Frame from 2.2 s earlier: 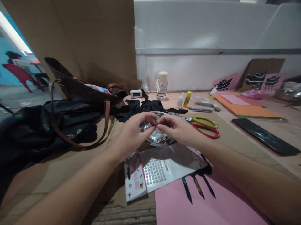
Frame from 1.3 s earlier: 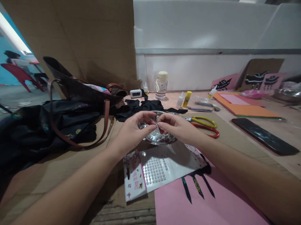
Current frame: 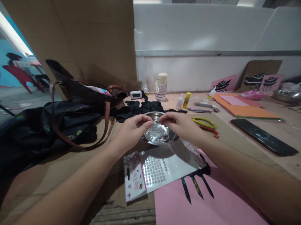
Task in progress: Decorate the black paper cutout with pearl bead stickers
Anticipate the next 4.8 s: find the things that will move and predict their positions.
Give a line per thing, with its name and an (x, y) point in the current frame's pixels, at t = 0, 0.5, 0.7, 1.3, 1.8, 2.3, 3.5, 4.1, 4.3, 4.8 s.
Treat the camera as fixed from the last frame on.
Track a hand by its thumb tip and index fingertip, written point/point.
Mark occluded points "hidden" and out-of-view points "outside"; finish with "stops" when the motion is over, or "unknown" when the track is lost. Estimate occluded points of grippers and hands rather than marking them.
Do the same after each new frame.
left hand: (154, 122)/(153, 124) (156, 123)/(155, 126) (156, 122)/(154, 126) (156, 122)/(154, 125) (154, 121)/(153, 126) (153, 120)/(152, 124) (159, 125)/(160, 121) (159, 126)/(158, 125) (159, 126)/(158, 126) (156, 126)/(157, 128)
right hand: (164, 123)/(159, 124) (158, 125)/(156, 125) (159, 124)/(158, 125) (157, 125)/(155, 123) (159, 124)/(158, 127) (161, 120)/(160, 123) (159, 121)/(160, 122) (157, 123)/(159, 123) stops

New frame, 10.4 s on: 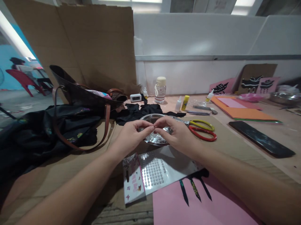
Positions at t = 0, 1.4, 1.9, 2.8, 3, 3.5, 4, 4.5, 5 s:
left hand: (156, 128)/(154, 130) (153, 129)/(155, 129) (153, 129)/(155, 127) (145, 126)/(145, 116) (141, 129)/(139, 115) (140, 128)/(149, 111) (145, 129)/(148, 112) (144, 129)/(150, 113) (141, 128)/(151, 115)
right hand: (156, 130)/(154, 128) (176, 169)/(173, 174) (178, 168)/(173, 176) (169, 148)/(165, 150) (158, 132)/(157, 135) (165, 128)/(158, 127) (159, 135)/(156, 132) (163, 139)/(159, 139) (163, 130)/(161, 131)

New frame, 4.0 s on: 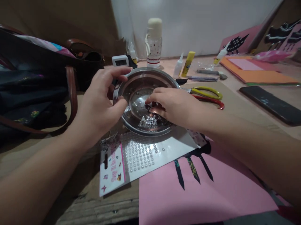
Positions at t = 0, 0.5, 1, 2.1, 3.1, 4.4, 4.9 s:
left hand: (128, 100)/(130, 70) (126, 99)/(133, 72) (122, 98)/(135, 76) (121, 100)/(137, 79) (121, 99)/(138, 80) (142, 103)/(141, 104) (146, 100)/(144, 107)
right hand: (151, 108)/(147, 104) (156, 112)/(151, 113) (155, 101)/(154, 102) (156, 110)/(155, 110) (154, 113)/(152, 116) (153, 102)/(151, 98) (151, 103)/(145, 103)

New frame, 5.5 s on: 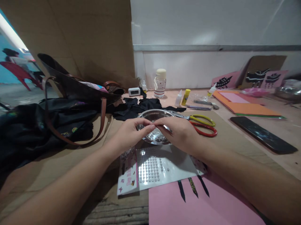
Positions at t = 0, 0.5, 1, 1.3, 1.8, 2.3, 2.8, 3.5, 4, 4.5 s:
right hand: (158, 127)/(153, 126) (157, 128)/(153, 127) (160, 126)/(159, 124) (159, 122)/(158, 120) (160, 118)/(160, 123) (155, 121)/(155, 125) (160, 123)/(160, 122) (156, 123)/(156, 124) (155, 125)/(156, 126) (157, 126)/(156, 126)

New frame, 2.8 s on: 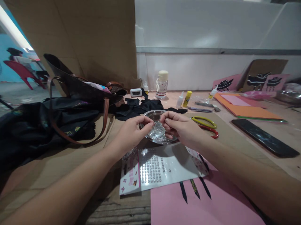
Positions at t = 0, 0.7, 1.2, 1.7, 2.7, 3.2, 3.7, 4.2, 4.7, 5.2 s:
left hand: (153, 124)/(153, 127) (157, 127)/(158, 129) (157, 128)/(157, 131) (157, 127)/(158, 130) (154, 128)/(156, 130) (151, 128)/(155, 130) (155, 125)/(159, 128) (157, 127)/(158, 130) (155, 128)/(156, 133) (152, 127)/(154, 132)
right hand: (162, 123)/(163, 123) (159, 124)/(158, 125) (158, 126)/(158, 127) (159, 127)/(158, 126) (157, 124)/(157, 126) (155, 126)/(157, 127) (157, 125)/(159, 124) (157, 125)/(159, 125) (158, 126)/(158, 127) (157, 127)/(157, 128)

